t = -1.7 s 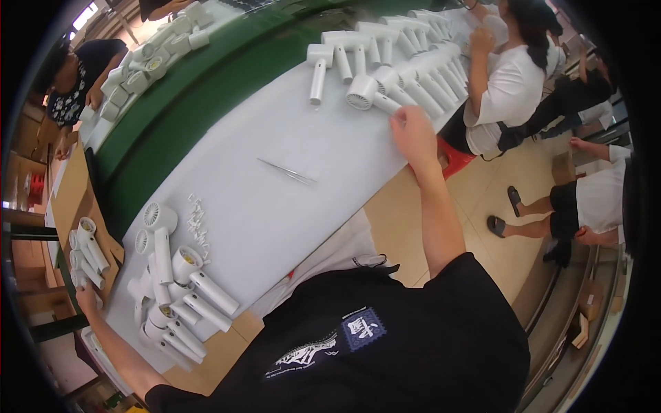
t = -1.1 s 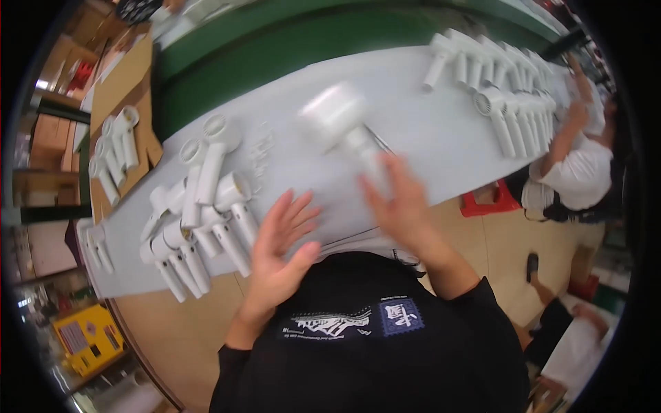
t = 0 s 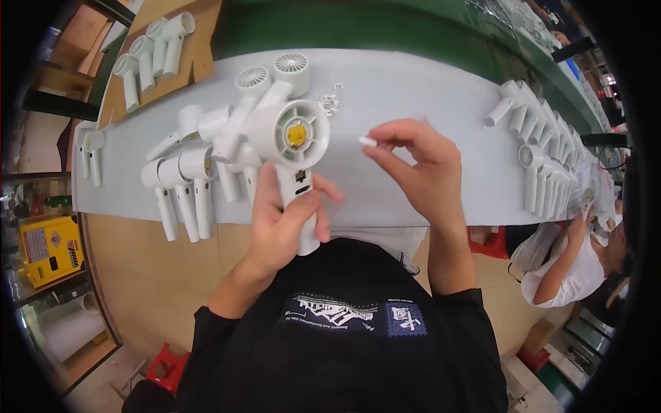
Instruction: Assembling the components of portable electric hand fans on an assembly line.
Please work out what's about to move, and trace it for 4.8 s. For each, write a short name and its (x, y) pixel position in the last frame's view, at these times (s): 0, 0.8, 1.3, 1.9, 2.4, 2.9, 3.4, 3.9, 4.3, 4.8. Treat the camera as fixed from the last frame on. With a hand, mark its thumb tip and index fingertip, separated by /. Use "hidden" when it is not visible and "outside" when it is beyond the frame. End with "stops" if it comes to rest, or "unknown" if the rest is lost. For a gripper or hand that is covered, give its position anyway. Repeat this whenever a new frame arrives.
white handheld fan: (296, 165) (317, 168) (347, 174) (349, 188) (368, 207) (357, 207) (353, 212) (345, 208) (344, 211) (337, 204)
small white plastic switch piece: (367, 141) (362, 199) (346, 209) (351, 223) (361, 252) (357, 242) (352, 242) (347, 242) hidden hidden
left hand: (312, 188)/(305, 166) (349, 204)/(328, 159) (359, 225)/(349, 181) (359, 235)/(350, 190) (370, 258)/(366, 201) (355, 252)/(363, 179) (350, 246)/(349, 189) (349, 249)/(353, 177) (349, 262)/(355, 188) (341, 241)/(342, 184)
right hand: (375, 148)/(378, 135) (372, 208)/(372, 193) (361, 220)/(359, 209) (371, 234)/(371, 220) (368, 246)/(378, 213) (357, 251)/(365, 211) (363, 254)/(363, 217) (352, 247)/(354, 212) (351, 259)/(349, 222) (348, 246)/(345, 214)

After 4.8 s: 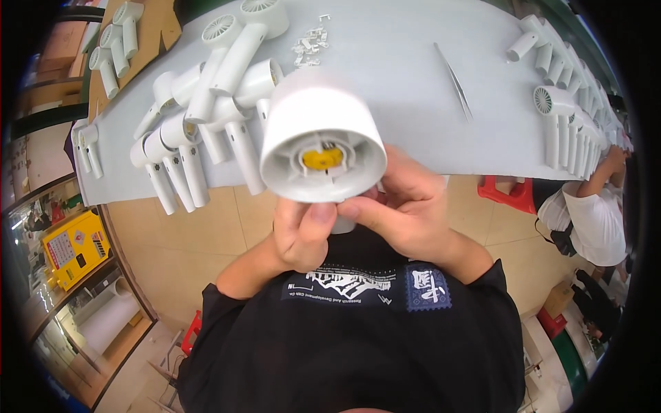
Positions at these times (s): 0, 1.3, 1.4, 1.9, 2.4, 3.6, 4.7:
white handheld fan: (325, 155) (323, 169) (322, 171) (327, 167) (282, 142) (143, 10) hidden
white handheld fan: (550, 118) (550, 118) (550, 118) (550, 118) (550, 118) (551, 114) (228, 133)
left hand: (329, 202)/(335, 128) (345, 240)/(344, 126) (345, 242)/(344, 129) (348, 208)/(357, 139) (318, 187)/(300, 120) (147, 19)/(132, 27) (269, 151)/(287, 126)
right hand: (344, 206)/(337, 167) (367, 223)/(357, 174) (368, 226)/(356, 178) (363, 210)/(355, 174) (379, 188)/(363, 146) (536, 124)/(553, 122) (342, 77)/(347, 70)

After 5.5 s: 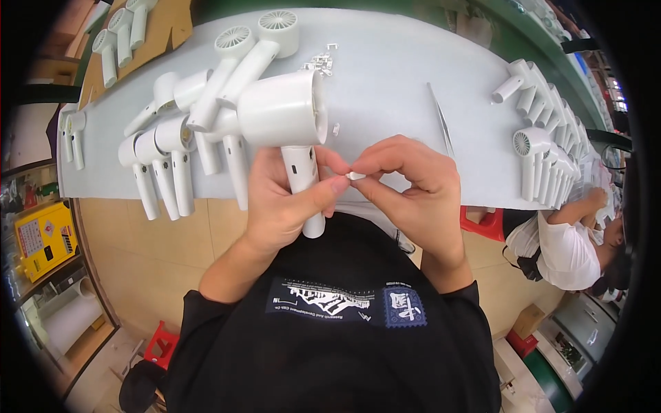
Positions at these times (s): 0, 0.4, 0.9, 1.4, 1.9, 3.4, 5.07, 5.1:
white handheld fan: (291, 139) (277, 151) (275, 154) (304, 158) (313, 175) (334, 189) (346, 189) (347, 191)
small white plastic switch piece: (355, 176) (341, 211) (337, 202) (332, 206) (328, 205) (343, 230) stops
left hand: (342, 177)/(324, 136) (334, 195)/(330, 173) (327, 191)/(334, 175) (283, 151)/(348, 168) (306, 172)/(359, 173) (320, 212)/(368, 191) (327, 203)/(366, 184) (328, 204)/(368, 185)
right hand: (363, 177)/(361, 167) (356, 218)/(355, 195) (350, 211)/(337, 191) (341, 212)/(350, 207) (332, 207)/(346, 201) (350, 234)/(359, 226) stops

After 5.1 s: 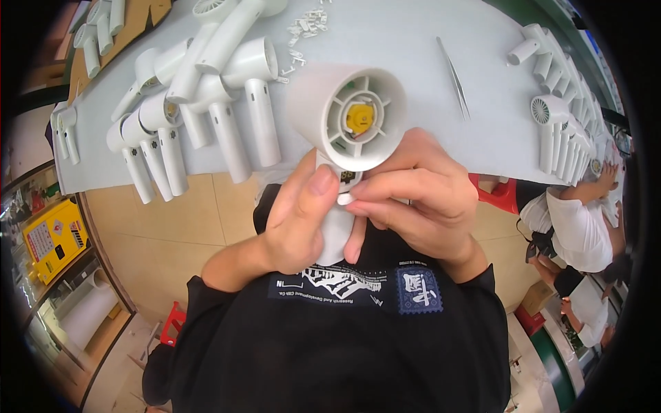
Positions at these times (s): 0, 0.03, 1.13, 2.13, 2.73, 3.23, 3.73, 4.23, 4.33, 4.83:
white handheld fan: (343, 153) (344, 155) (342, 176) outside outside stops
white handheld fan: (546, 126) (546, 126) (546, 126) (555, 124) (391, 45) (243, 87) (260, 80) (151, 173) (121, 227) (127, 161)
small white plastic switch piece: hidden hidden hidden (327, 94) hidden hidden (375, 105) (366, 97) hidden hidden
left hand: (324, 171)/(372, 147) (326, 172)/(374, 148) (348, 247)/(371, 148) (143, 1)/(128, 6) (346, 112)/(336, 70) (254, 111)/(262, 97) (286, 110)/(246, 82) (202, 148)/(178, 143) (154, 183)/(142, 189) (181, 165)/(152, 154)
right hand: (358, 209)/(363, 193) (358, 210)/(362, 194) (356, 225)/(350, 193) (531, 137)/(547, 132) (360, 138)/(379, 84) (352, 96)/(355, 88) (386, 106)/(391, 102) (361, 105)/(364, 95) (326, 124)/(328, 113) (222, 178)/(224, 172)

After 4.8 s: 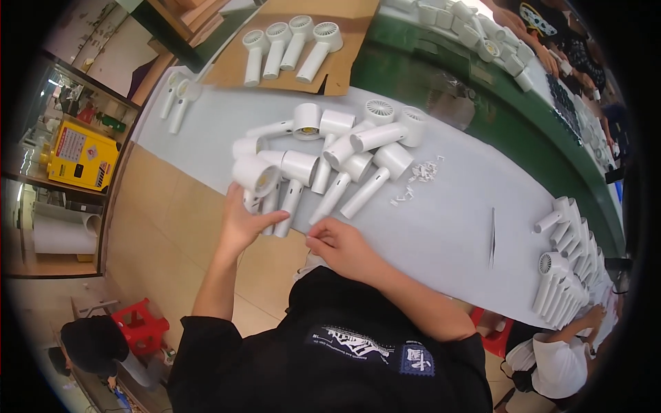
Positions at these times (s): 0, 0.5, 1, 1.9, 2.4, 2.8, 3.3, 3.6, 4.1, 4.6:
white handheld fan: (254, 182) (254, 158) (257, 182) (476, 249) (471, 258) (469, 259) (466, 259) (463, 263) (462, 259) (458, 273)
small white plastic switch piece: hidden hidden (375, 232) (408, 270) (406, 289) (406, 291) (409, 295) (408, 299) (406, 291) hidden
left hand: (282, 213)/(259, 187) (281, 190)/(257, 162) (269, 184)/(265, 180) (445, 278)/(448, 242) (441, 295)/(447, 251) (439, 300)/(447, 253) (438, 304)/(448, 254) (437, 307)/(444, 258) (435, 305)/(446, 257) (428, 302)/(440, 268)
right hand: (312, 243)/(313, 239) (277, 209)/(279, 206) (404, 243)/(405, 233) (445, 276)/(454, 267) (447, 291)/(453, 283) (447, 294)/(452, 285) (448, 294)/(458, 286) (448, 299)/(457, 292) (443, 295)/(460, 258) (440, 307)/(450, 297)

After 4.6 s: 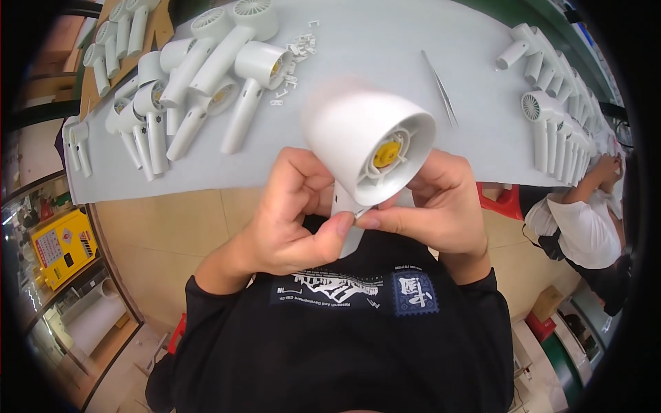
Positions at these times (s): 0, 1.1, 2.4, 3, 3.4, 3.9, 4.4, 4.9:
white handheld fan: (364, 163) (141, 82) hidden (130, 17) stops
white handheld fan: (538, 122) (538, 122) (466, 76) (200, 142) (220, 144) (244, 128) stops
small white plastic switch piece: hidden hidden hidden hidden (317, 61) (324, 69) (339, 140) (340, 155)
left hand: (345, 220)/(337, 165) (155, 116)/(139, 93) unknown
right hand: (368, 220)/(380, 201) (504, 131)/(512, 125) (457, 122)/(461, 111) (342, 64)/(348, 61) (325, 62)/(330, 53) (329, 74)/(332, 74) (345, 154)/(348, 141) (349, 164)/(352, 141)

